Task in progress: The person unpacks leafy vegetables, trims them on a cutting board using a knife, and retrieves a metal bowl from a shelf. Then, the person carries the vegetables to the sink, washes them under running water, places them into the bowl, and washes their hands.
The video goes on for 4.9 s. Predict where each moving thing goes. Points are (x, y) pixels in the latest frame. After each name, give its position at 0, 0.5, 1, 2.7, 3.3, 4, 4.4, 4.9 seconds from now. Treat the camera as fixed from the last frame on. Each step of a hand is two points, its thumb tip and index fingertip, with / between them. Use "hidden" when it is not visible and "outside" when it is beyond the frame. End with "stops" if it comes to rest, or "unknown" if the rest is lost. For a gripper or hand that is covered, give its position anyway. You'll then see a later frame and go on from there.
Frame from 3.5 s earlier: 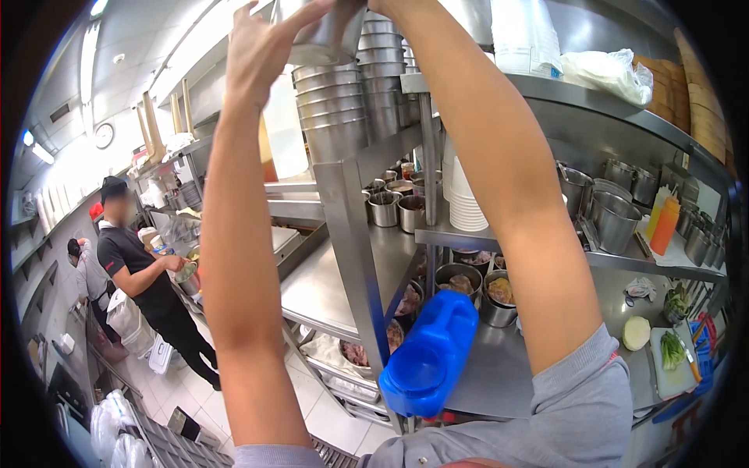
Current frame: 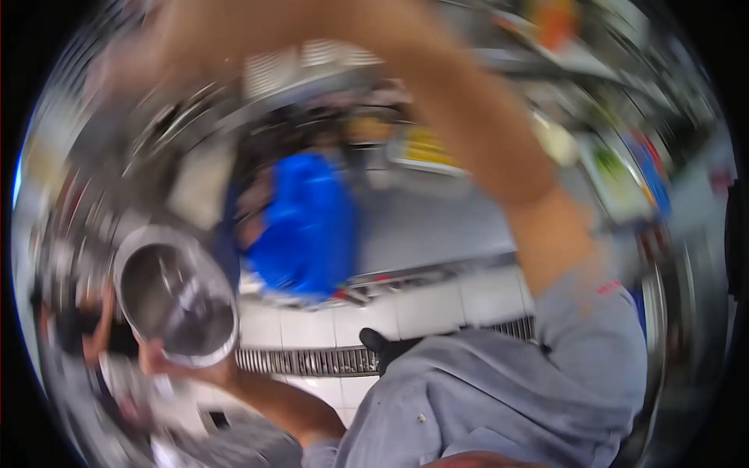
small steel bowl: (176, 298) (553, 222) (597, 182) (593, 186) (701, 302) (708, 334) stops
bunch of bok choy: (610, 171) (610, 171) (610, 171) (575, 153) (705, 236) (723, 295) hidden hidden
left hand: (260, 302)/(194, 320) (547, 241)/(531, 217) (605, 178)/(589, 158) (568, 143)/(561, 135) (701, 222)/(703, 226) (723, 287)/(722, 293) unknown
right hand: (238, 90)/(230, 15) (603, 245)/(604, 242) (621, 159)/(624, 168) (588, 210)/(585, 207) (692, 305)/(692, 308) (687, 392)/(687, 395) (691, 395)/(688, 397) (701, 375)/(702, 374)

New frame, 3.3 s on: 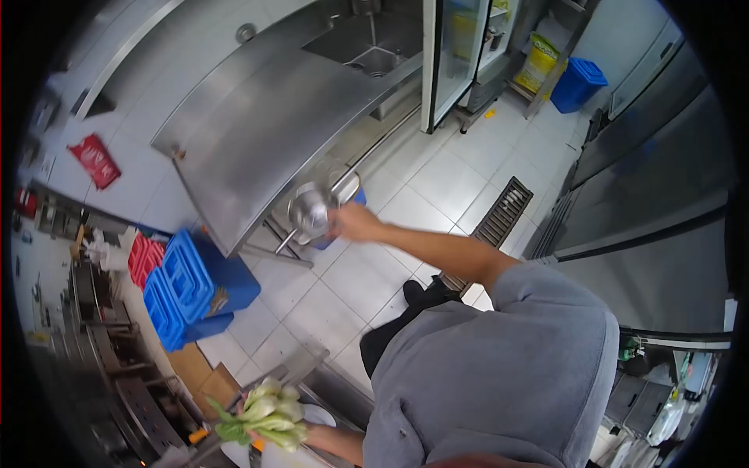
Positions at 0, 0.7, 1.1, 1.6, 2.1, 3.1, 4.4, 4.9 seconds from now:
small steel bowl: (311, 211) (322, 90) stops
bunch of bok choy: (260, 418) (255, 121) (277, 66) (315, 45) (297, 66) (333, 34) stops
glass fridge door: (456, 56) (470, 14) (503, 13) outside stops
left hand: (249, 432)/(237, 407) (241, 117)/(250, 108) (266, 63)/(269, 60) (305, 40)/(309, 44) (297, 56)/(296, 62) (328, 28)/(332, 27) (329, 29)/(334, 29) (334, 31)/(335, 32)
right hand: (328, 238)/(330, 227) (422, 85)/(423, 79) (411, 60)/(413, 64) (356, 39)/(352, 37) (332, 37)/(331, 42) (348, 17)/(342, 22) (343, 25)/(343, 27) (344, 25)/(344, 26)

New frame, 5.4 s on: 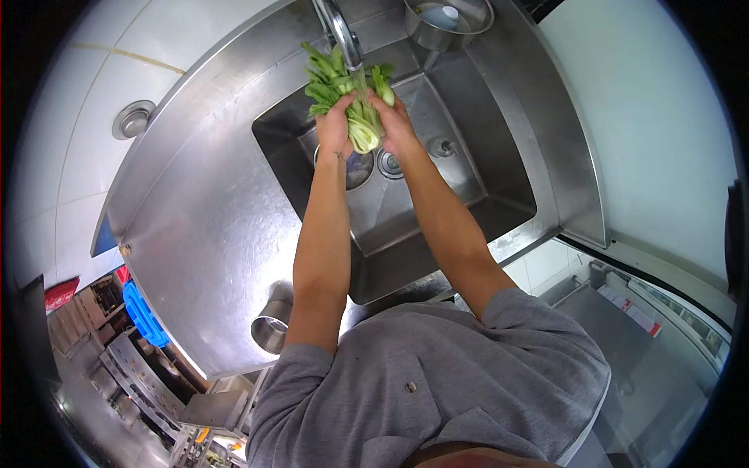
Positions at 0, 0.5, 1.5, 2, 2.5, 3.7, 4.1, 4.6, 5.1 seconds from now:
bunch of bok choy: (349, 98) (355, 116) (355, 112) (323, 137) (228, 258) (255, 211) (327, 100) (353, 88) (351, 87)
left hand: (353, 95)/(348, 87) (359, 115)/(349, 107) (355, 122)/(351, 110) (225, 318)/(217, 307) (256, 323)/(257, 320) (253, 181)/(255, 184) (312, 69)/(325, 76) (325, 72)/(339, 75) (342, 98)/(351, 94)
right hand: (368, 94)/(370, 86) (372, 112)/(372, 102) (371, 110)/(362, 99) (339, 158)/(327, 137) (256, 287)/(236, 251) (293, 236)/(287, 213) (347, 90)/(346, 80) (375, 89)/(380, 82) (373, 84)/(375, 75)

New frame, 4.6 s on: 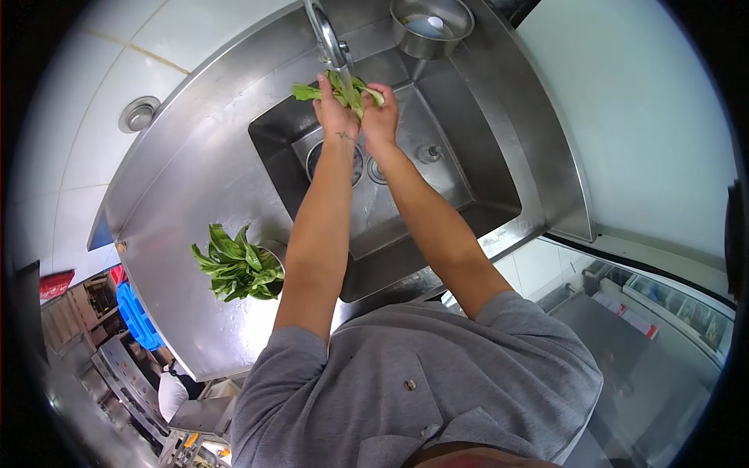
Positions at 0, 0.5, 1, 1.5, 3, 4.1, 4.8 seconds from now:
bunch of bok choy: (342, 92) (340, 91) (345, 94) (339, 104) (230, 290) (236, 305) (231, 257)
left hand: (317, 77)/(330, 81) (332, 102)/(341, 99) (318, 93)/(338, 82) (343, 97)/(351, 94) (239, 314)/(230, 302) (239, 327)/(229, 313) (242, 267)/(233, 261)
right hand: (362, 94)/(367, 88) (360, 88)/(362, 80) (367, 88)/(366, 79) (351, 121)/(353, 92) (258, 259)/(241, 255) (239, 285)/(243, 285) (225, 250)/(224, 249)

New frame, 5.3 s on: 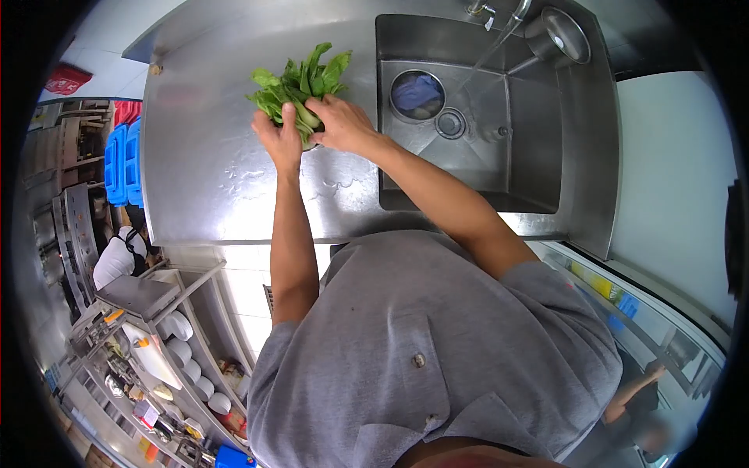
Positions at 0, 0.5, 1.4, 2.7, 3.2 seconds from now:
bunch of bok choy: (301, 94) (302, 105) (299, 105) (299, 120) (299, 120)
left hand: (293, 104)/(276, 105) (301, 149)/(293, 137) (314, 143)/(308, 125) (274, 182)/(265, 176) (471, 59)/(476, 61)
right hand: (313, 138)/(311, 109) (326, 138)/(322, 131) (322, 139)/(322, 127) (477, 40)/(472, 37) (487, 41)/(483, 36)

